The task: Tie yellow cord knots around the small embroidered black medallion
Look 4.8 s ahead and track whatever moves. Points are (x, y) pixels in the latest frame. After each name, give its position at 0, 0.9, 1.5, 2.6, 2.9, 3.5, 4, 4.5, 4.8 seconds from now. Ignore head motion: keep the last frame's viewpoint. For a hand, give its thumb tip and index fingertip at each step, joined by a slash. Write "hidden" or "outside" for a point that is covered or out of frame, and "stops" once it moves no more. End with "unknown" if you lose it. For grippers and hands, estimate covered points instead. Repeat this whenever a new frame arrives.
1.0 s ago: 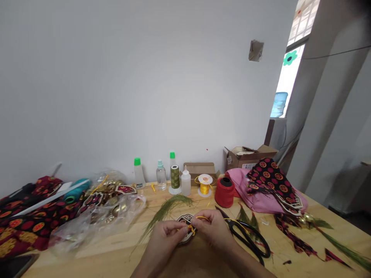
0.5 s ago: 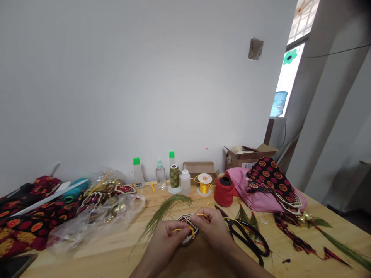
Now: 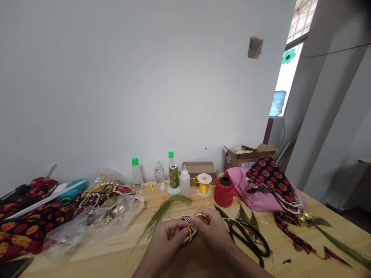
small embroidered black medallion: (186, 229) (187, 229) (183, 230) (177, 224) stops
length of yellow cord: (190, 228) (192, 231) (189, 233) (185, 228) stops
left hand: (190, 228)/(193, 229) (194, 235)/(193, 236) (191, 231)/(191, 236) (188, 228)/(185, 237) (188, 229)/(186, 238) (186, 227)/(184, 233) (187, 227)/(186, 232) (186, 229)/(181, 219) (188, 233)/(183, 222)
right hand: (191, 218)/(193, 225) (192, 219)/(194, 226) (193, 218)/(197, 228) (186, 238)/(180, 229) (186, 238)/(184, 237) (188, 232)/(185, 231) (188, 234)/(185, 236) (185, 229)/(182, 238) (186, 230)/(182, 233)

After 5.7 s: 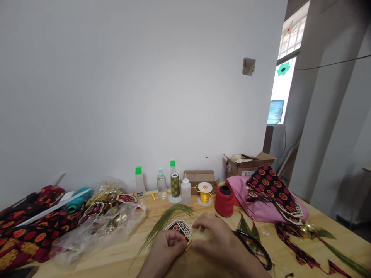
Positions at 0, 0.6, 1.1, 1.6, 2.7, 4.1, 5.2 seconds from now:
small embroidered black medallion: (179, 232) (179, 231) (179, 230) (186, 235) (192, 240) (190, 241) (191, 237)
length of yellow cord: (189, 242) (189, 236) (190, 236) (193, 234) (196, 238) (194, 246) (192, 242)
left hand: (191, 240)/(188, 247) (192, 240)/(193, 243) (191, 239)/(192, 242) (191, 237)/(196, 239) (194, 244)/(197, 250) (199, 247)/(199, 274) (193, 248)/(197, 246)
right hand: (198, 238)/(197, 229) (197, 227)/(195, 236) (199, 219)/(198, 229) (206, 213)/(205, 218) (207, 211)/(206, 215) (205, 213)/(204, 219) (204, 214)/(204, 220)

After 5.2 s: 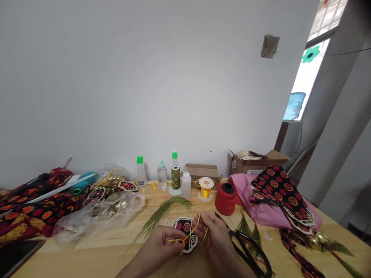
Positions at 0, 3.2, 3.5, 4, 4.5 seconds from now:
small embroidered black medallion: (185, 233) (179, 229) stops
length of yellow cord: (187, 239) (180, 235) (178, 233) (179, 233) (183, 234)
left hand: (187, 245)/(192, 242) (181, 232)/(186, 237) (180, 231)/(184, 230) (179, 230)/(182, 229) (183, 234)/(185, 239)
right hand: (201, 211)/(201, 216) (185, 227)/(184, 235) (184, 227)/(184, 234) (184, 224)/(182, 230) (187, 227)/(184, 233)

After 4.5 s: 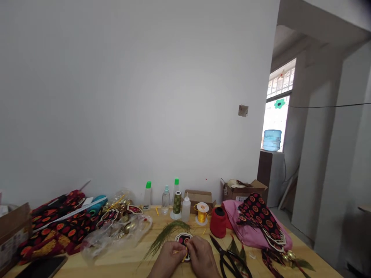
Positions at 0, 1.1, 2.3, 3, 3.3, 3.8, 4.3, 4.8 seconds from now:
length of yellow cord: (187, 251) (186, 248) (186, 248) (184, 246) stops
left hand: (188, 249)/(188, 256) (187, 248)/(190, 254) (186, 247)/(186, 249) (185, 244)/(189, 251) (184, 244)/(187, 249) (184, 242)/(182, 244) (184, 245)/(182, 243) (184, 246)/(183, 245)
right hand: (190, 245)/(187, 251) (191, 242)/(189, 247) (194, 243)/(196, 245) (183, 249)/(179, 251) (186, 248)/(183, 249) (187, 246)/(185, 251) (187, 250)/(181, 251) (185, 245)/(183, 255)

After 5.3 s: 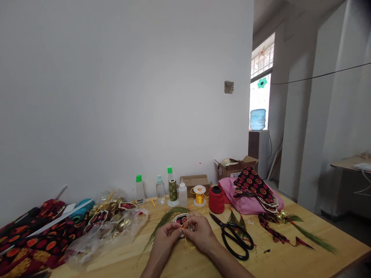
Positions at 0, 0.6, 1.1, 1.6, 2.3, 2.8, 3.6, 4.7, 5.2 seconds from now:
right hand: (184, 229)/(185, 230) (189, 230)/(188, 229) (188, 232)/(185, 239) (189, 220)/(190, 224) (208, 200)/(205, 196) (187, 223)/(187, 225) (189, 220)/(190, 224) (185, 215)/(186, 220) (186, 212)/(186, 218)

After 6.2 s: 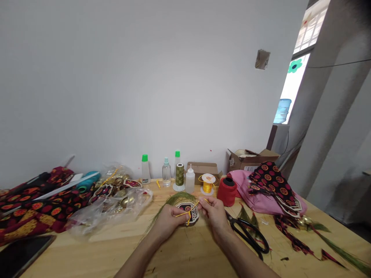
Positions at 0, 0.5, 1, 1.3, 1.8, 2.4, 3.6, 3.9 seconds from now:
left hand: (192, 216)/(193, 219) (187, 210)/(192, 213) (188, 211)/(193, 211) (189, 212)/(194, 215) (187, 210)/(190, 214) (187, 211)/(190, 214) (189, 214)/(188, 218) (188, 212)/(190, 212)
right hand: (199, 197)/(199, 206) (199, 197)/(199, 206) (199, 197)/(198, 202) (193, 202)/(190, 207) (191, 209)/(187, 214) (190, 210)/(193, 221) (191, 212)/(190, 216) (192, 208)/(192, 214)

